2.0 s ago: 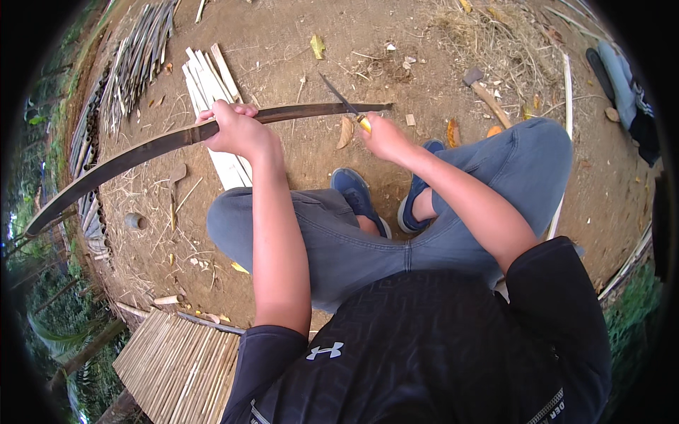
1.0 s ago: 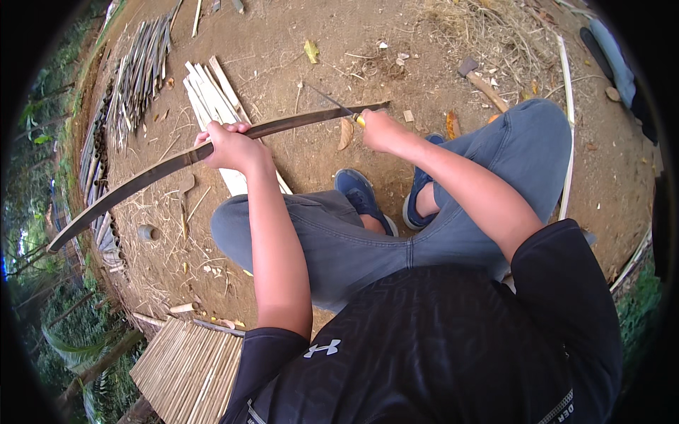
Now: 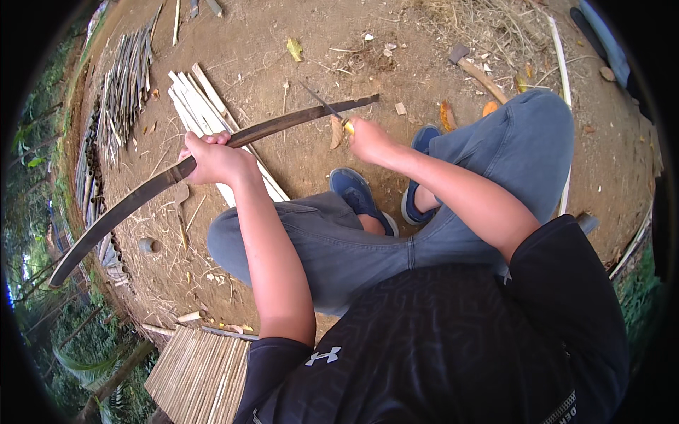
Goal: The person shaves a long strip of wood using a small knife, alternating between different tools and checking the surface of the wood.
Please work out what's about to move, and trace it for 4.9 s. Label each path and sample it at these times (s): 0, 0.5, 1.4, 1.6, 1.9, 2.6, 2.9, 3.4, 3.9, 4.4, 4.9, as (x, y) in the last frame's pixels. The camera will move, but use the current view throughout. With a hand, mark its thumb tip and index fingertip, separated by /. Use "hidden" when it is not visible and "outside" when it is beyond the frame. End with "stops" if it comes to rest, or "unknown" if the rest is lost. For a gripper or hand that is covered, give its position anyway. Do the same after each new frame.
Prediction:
long dark wood strip: (182, 170) (180, 166) (183, 168) (181, 168) (183, 166) (177, 169) (179, 165) (180, 174) (182, 170) (187, 154) (184, 169)
small yellow-handled knife: (337, 116) (355, 111) (359, 111) (359, 105) (347, 110) (361, 125) (366, 122) (374, 118) (382, 114) (393, 104) (389, 110)
left hand: (190, 135)/(190, 149) (197, 138)/(195, 150) (199, 137)/(193, 150) (198, 136)/(192, 148) (197, 135)/(194, 146) (193, 146)/(194, 154) (194, 143)/(197, 149) (191, 148)/(181, 164) (193, 144)/(185, 157) (198, 131)/(192, 139) (195, 147)/(187, 154)
right hand: (362, 140)/(359, 131) (368, 129)/(366, 123) (379, 131)/(378, 124) (373, 122)/(374, 114) (359, 118)/(367, 113) (365, 129)/(371, 134) (373, 122)/(380, 128) (366, 125)/(372, 131) (379, 118)/(384, 120) (391, 112)/(396, 119) (384, 116)/(391, 119)

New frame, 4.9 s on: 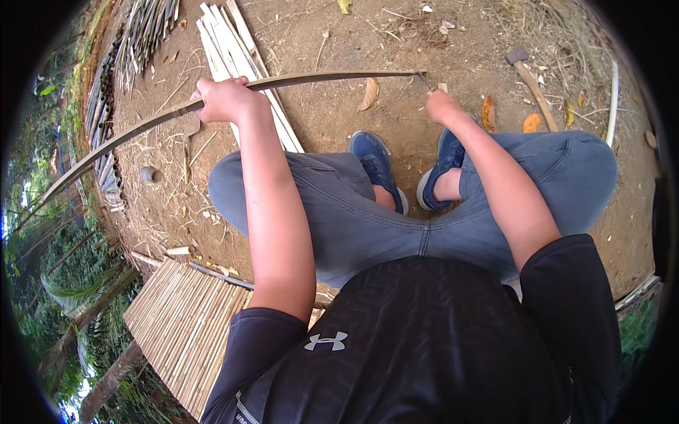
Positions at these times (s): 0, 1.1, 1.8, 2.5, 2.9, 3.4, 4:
long dark wood strip: (193, 106) (192, 98) (158, 126) (172, 103) (171, 110) (169, 114) (158, 135)
small yellow-handled knife: (429, 86) (445, 75) (422, 55) (469, 31) (437, 25) (460, 12) (465, 84)
left hand: (209, 83)/(200, 89) (214, 67)/(209, 78) (179, 94)/(181, 108) (196, 76)/(193, 85) (192, 81)/(190, 92) (190, 86)/(188, 97) (174, 105)/(173, 113)
right hand: (422, 91)/(428, 96) (440, 84)/(451, 88) (433, 60)/(438, 59) (476, 37)/(480, 41) (447, 26)/(448, 29) (471, 16)/(474, 20) (471, 78)/(472, 74)

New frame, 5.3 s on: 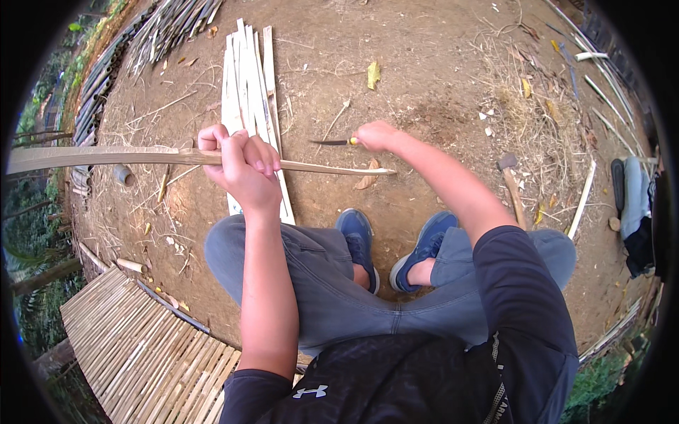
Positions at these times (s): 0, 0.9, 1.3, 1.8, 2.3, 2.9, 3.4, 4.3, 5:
long dark wood strip: (189, 157) (194, 142) (195, 138) (208, 145) (209, 135) (207, 143) (204, 140) (217, 146) (215, 143)
small yellow-handled knife: (346, 142) (407, 85) (488, 111) (476, 174) stops
wooden-handled hatchet: (512, 188) (512, 188) (512, 188) (512, 188) (519, 195) (511, 190) (524, 176) (402, 189) (415, 185)
left hand: (239, 131)/(229, 135) (233, 116)/(224, 126) (230, 114)/(221, 124) (244, 119)/(232, 130) (251, 109)/(238, 123) (245, 114)/(235, 128) (241, 112)/(229, 125) (248, 122)/(234, 131) (248, 117)/(224, 119)
right hand: (360, 141)/(360, 141) (412, 97)/(412, 98) (483, 122)/(484, 123) (507, 182)/(514, 181) (515, 195)/(520, 192) (503, 198)/(514, 193) (509, 148)/(512, 152) (388, 186)/(395, 184) (394, 182)/(398, 185)

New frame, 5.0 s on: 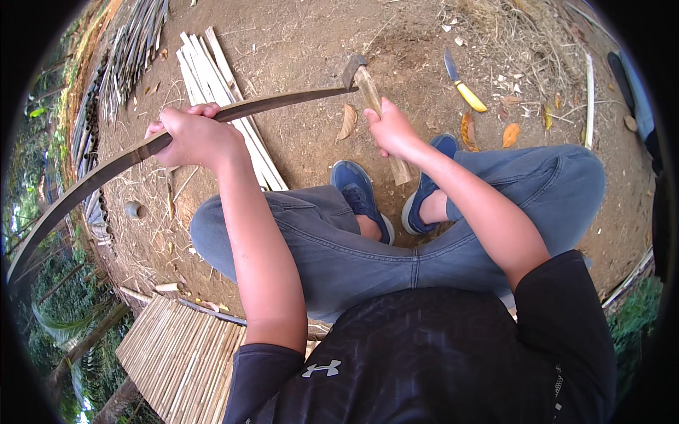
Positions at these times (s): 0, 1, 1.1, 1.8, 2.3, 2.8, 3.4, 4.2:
small yellow-handled knife: (460, 85) (460, 85) (460, 85) (460, 85) (460, 85) (460, 85) (460, 85) (401, 68)
wooden-handled hatchet: (375, 106) (379, 107) (386, 111) (373, 116) (379, 116) (492, 67) (512, 107) (512, 107)
left hand: (176, 109)/(159, 120) (171, 111)/(160, 126) (175, 111)/(164, 129) (172, 118)/(168, 131) (174, 117)/(171, 128) (180, 106)/(178, 115) (177, 115)/(179, 127) (171, 114)/(171, 130)
right hand: (365, 115)/(372, 117) (370, 112)/(373, 118) (372, 111)/(377, 119) (366, 137)/(370, 132) (368, 137)/(371, 130) (493, 83)/(495, 70) (479, 88)/(490, 78) (402, 75)/(415, 86)

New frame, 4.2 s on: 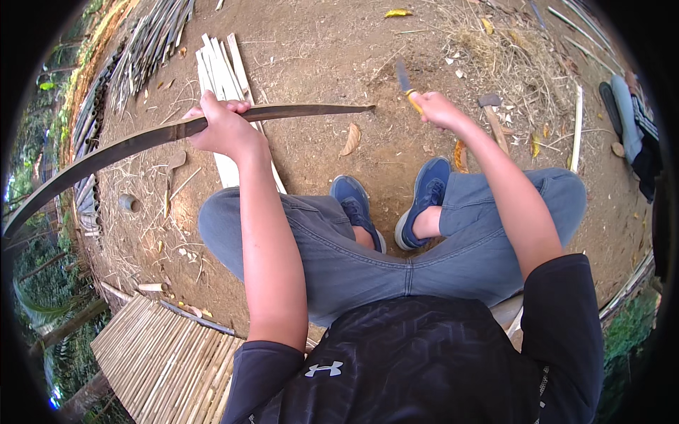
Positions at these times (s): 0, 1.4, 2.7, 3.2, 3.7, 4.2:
long dark wood strip: (189, 128) (254, 116) stops
small yellow-handled knife: (411, 93) (362, 120) (353, 123) (356, 122) (361, 120) (371, 120)
left hand: (210, 94)/(207, 108) (195, 99)/(207, 108) (196, 102)/(211, 104) (194, 105)/(207, 106) (198, 104)/(207, 109) (202, 100)/(209, 108)
right hand: (411, 100)/(420, 111) (369, 147)/(368, 139) (366, 142)/(363, 140) (365, 141)/(364, 138) (370, 143)/(369, 137) (373, 140)/(373, 136)

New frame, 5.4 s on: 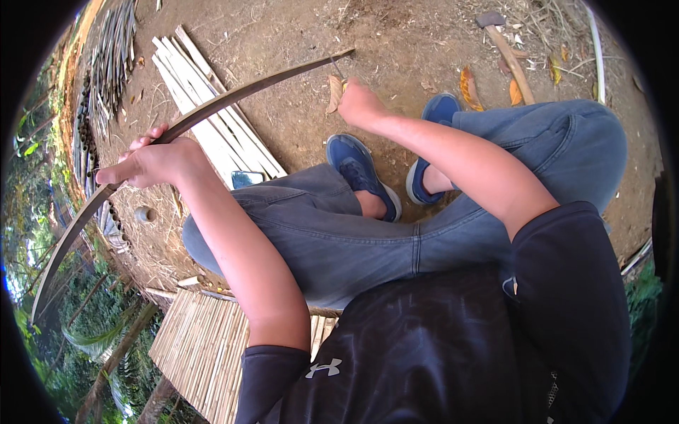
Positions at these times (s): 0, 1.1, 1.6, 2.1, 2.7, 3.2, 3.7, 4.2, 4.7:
long dark wood strip: (175, 130) (169, 133) (134, 143) (111, 135) (74, 178) (77, 141) (94, 123) (92, 127) (87, 125)
small yellow-handled knife: (341, 75) (357, 68) (327, 38) (325, 59) (318, 47) (272, 65) (234, 77) (213, 75) (222, 71)
left hand: (96, 187)/(128, 153) (105, 184)/(126, 160) (107, 155)/(130, 126) (110, 149)/(130, 90) (41, 198)/(47, 192) (27, 149)/(34, 169) (39, 141)/(37, 159) (36, 147)/(35, 164) (33, 149)/(35, 163)
right hand: (347, 96)/(353, 85) (372, 88)/(369, 73) (338, 56)/(344, 48) (345, 84)/(369, 94) (338, 72)/(357, 75) (283, 90)/(301, 73) (258, 94)/(269, 84) (250, 93)/(249, 73) (262, 83)/(255, 66)

